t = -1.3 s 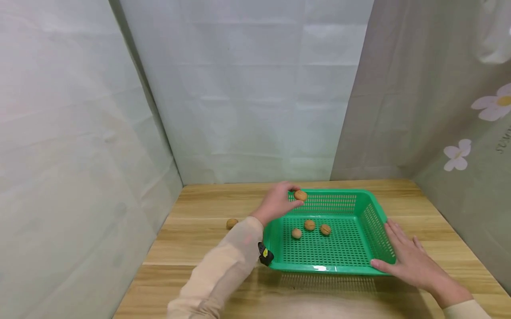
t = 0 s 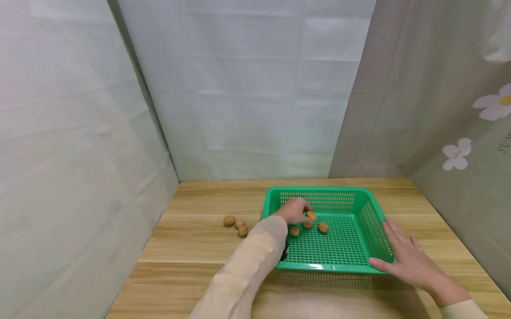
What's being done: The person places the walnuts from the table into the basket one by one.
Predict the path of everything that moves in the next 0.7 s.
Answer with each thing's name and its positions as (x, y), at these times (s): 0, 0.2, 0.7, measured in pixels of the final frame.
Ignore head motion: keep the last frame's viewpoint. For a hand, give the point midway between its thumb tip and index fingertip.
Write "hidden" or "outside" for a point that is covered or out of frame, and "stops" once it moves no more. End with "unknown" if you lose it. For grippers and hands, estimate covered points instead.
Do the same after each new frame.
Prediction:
oval light brown walnut: (311, 215) (312, 218) (319, 235)

